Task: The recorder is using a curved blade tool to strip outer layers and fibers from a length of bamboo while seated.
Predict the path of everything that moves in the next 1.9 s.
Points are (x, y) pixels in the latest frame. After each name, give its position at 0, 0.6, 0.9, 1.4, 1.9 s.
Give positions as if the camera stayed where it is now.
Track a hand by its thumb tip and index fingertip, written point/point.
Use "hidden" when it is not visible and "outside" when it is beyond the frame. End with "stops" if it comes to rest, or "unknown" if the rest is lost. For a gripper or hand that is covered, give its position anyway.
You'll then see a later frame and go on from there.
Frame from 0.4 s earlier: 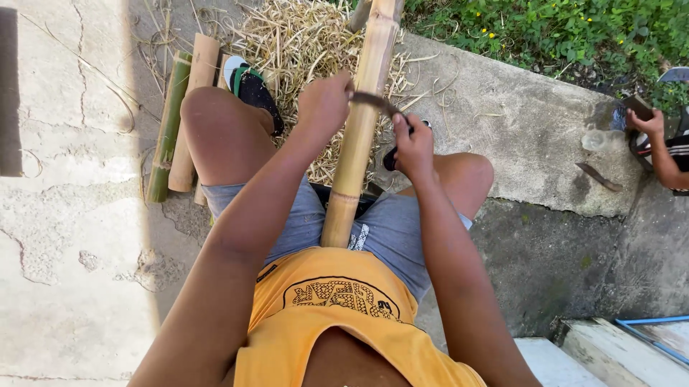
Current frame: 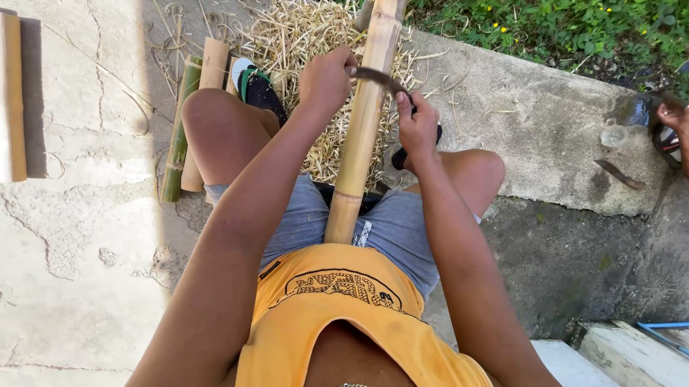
curved blade tool: (398, 90) (439, 140) (438, 139) (419, 127) (396, 68)
left hand: (352, 68)/(351, 70) (372, 171)/(340, 138) (370, 178)/(360, 151) (373, 176)/(353, 150) (342, 24)/(342, 56)
right hand: (399, 96)/(406, 113) (444, 158)/(425, 167) (444, 161)/(425, 169) (424, 143)/(412, 155) (401, 89)/(413, 78)

